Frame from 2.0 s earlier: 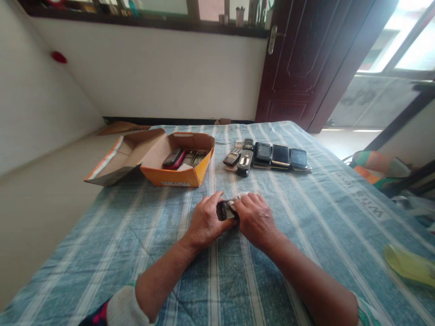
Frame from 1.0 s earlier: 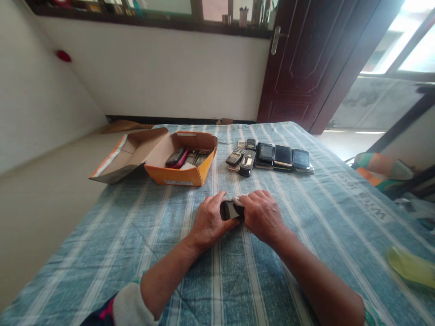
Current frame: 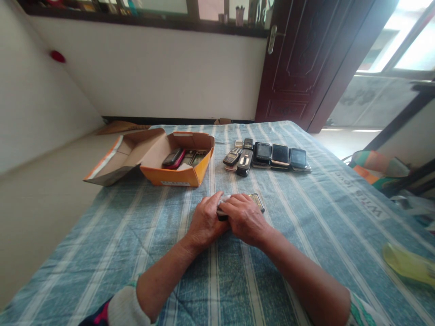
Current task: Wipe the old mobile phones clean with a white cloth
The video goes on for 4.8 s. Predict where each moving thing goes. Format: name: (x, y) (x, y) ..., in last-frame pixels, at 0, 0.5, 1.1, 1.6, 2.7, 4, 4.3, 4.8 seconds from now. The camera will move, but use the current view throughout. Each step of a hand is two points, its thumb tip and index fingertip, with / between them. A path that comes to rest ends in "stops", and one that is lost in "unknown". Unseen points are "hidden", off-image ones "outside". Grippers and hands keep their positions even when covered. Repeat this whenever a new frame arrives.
black and gold keypad phone: (245, 206) (245, 205) (244, 205) (232, 211) (232, 211) (234, 210) (237, 205) (238, 205)
white cloth: (222, 204) (222, 203) (221, 205) (229, 204) (228, 207) (233, 204) (235, 210) (234, 211)
right hand: (225, 213)/(223, 216) (224, 213)/(223, 218) (225, 213)/(223, 218) (238, 208)/(236, 213) (235, 211)/(233, 214) (243, 209)/(238, 211) (244, 215)/(240, 219) (242, 217)/(237, 220)

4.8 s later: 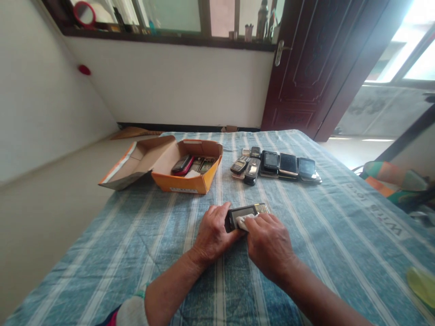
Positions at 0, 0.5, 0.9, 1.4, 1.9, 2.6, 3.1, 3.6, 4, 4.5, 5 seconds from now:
black and gold keypad phone: (246, 215) (248, 213) (242, 214) (237, 219) (242, 214) (244, 211) (233, 218) (233, 217) (239, 213) stops
white cloth: (243, 221) (230, 214) (230, 212) (238, 212) (240, 219) (228, 214) (231, 211) (235, 210) (239, 218) stops
left hand: (243, 227)/(232, 204) (232, 225)/(232, 205) (234, 225)/(230, 203) (240, 227)/(227, 203) (239, 226)/(229, 205) (229, 223)/(228, 204) (235, 226)/(228, 205) (235, 227)/(227, 205) (237, 226)/(228, 205) (239, 225)/(229, 207) (240, 228)/(231, 209)
right hand: (251, 228)/(245, 230) (235, 223)/(227, 224) (237, 219)/(230, 221) (246, 216)/(241, 218) (248, 224)/(241, 230) (235, 220)/(226, 217) (241, 214)/(231, 216) (244, 213)/(236, 217) (250, 223)/(237, 223) stops

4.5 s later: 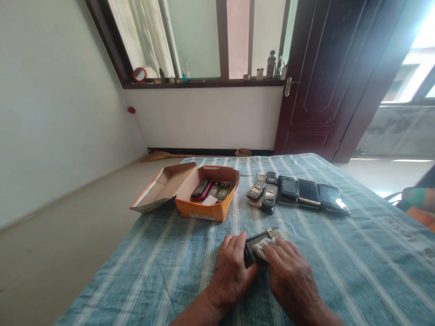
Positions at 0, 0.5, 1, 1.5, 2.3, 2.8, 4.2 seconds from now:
left hand: (260, 260)/(249, 236) (262, 263)/(252, 239) (256, 276)/(260, 241) (253, 263)/(263, 220) (264, 266)/(270, 226) (261, 269)/(265, 229) (254, 266)/(257, 234)
right hand: (272, 257)/(261, 255) (272, 257)/(263, 256) (279, 251)/(265, 248) (277, 249)/(264, 247) (276, 250)/(264, 249) (277, 252)/(266, 252) (279, 250)/(271, 251)

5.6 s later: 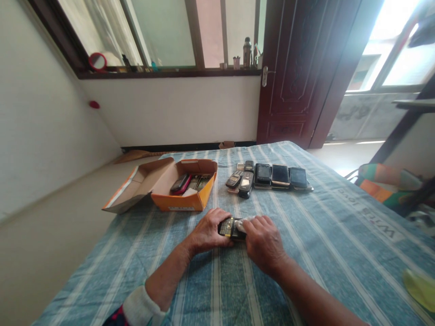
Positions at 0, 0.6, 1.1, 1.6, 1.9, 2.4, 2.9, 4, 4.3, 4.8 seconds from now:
black and gold keypad phone: (237, 229) (234, 228) (230, 228) (233, 227) (238, 228) (238, 227) (238, 226) (240, 224) (240, 223) (241, 220)
white cloth: (243, 225) (238, 226) (230, 225) (236, 224) (245, 222) (243, 222) (244, 223) (247, 227) (245, 225) (245, 222)
left hand: (230, 245)/(233, 219) (232, 244)/(234, 219) (235, 241)/(235, 214) (235, 241)/(235, 217) (235, 244)/(235, 219) (234, 243)/(235, 219) (234, 242)/(235, 219) (238, 241)/(234, 222) (239, 238)/(235, 222) (241, 234)/(236, 222)
right hand: (249, 230)/(244, 230) (243, 231)/(240, 232) (234, 231)/(232, 236) (240, 228)/(238, 231) (251, 224)/(249, 229) (249, 227)/(246, 231) (250, 226)/(248, 230) (252, 231)/(249, 236) (249, 230)/(246, 234) (247, 228)/(243, 228)

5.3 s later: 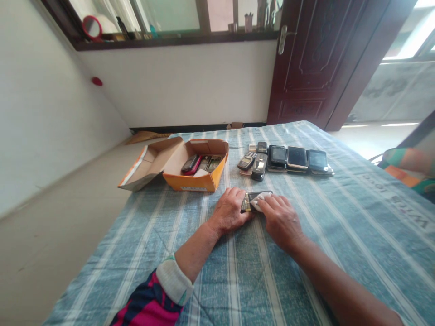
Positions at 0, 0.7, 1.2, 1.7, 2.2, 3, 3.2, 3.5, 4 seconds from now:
left hand: (252, 213)/(247, 201) (251, 208)/(244, 195) (249, 209)/(242, 193) (246, 206)/(242, 196) (248, 211)/(241, 197) stops

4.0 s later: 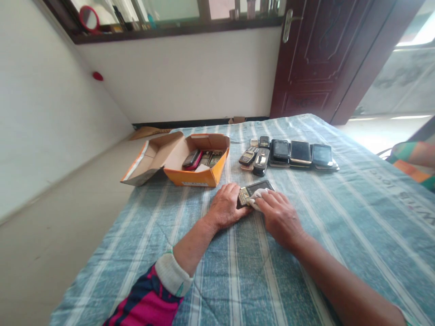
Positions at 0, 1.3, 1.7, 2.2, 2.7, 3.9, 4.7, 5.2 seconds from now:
black and gold keypad phone: (253, 192) (252, 192) (252, 192) (257, 192) (256, 192) (262, 191) (260, 193) (265, 189)
white cloth: (256, 197) (261, 195) (266, 190) (278, 185) (286, 186) (273, 179) (267, 182) (285, 180)
left hand: (250, 209)/(243, 194) (250, 210)/(243, 195) (249, 209)/(243, 193) (243, 204)/(244, 184) (243, 205)/(244, 185) (250, 200)/(252, 182) (251, 201)/(252, 180) (253, 200)/(256, 185)
right hand: (262, 205)/(255, 202) (267, 202)/(257, 201) (272, 196)/(264, 195) (283, 190)/(273, 182) (286, 186)/(281, 180) (281, 185)/(270, 182) (274, 189)/(265, 187) (287, 181)/(278, 177)

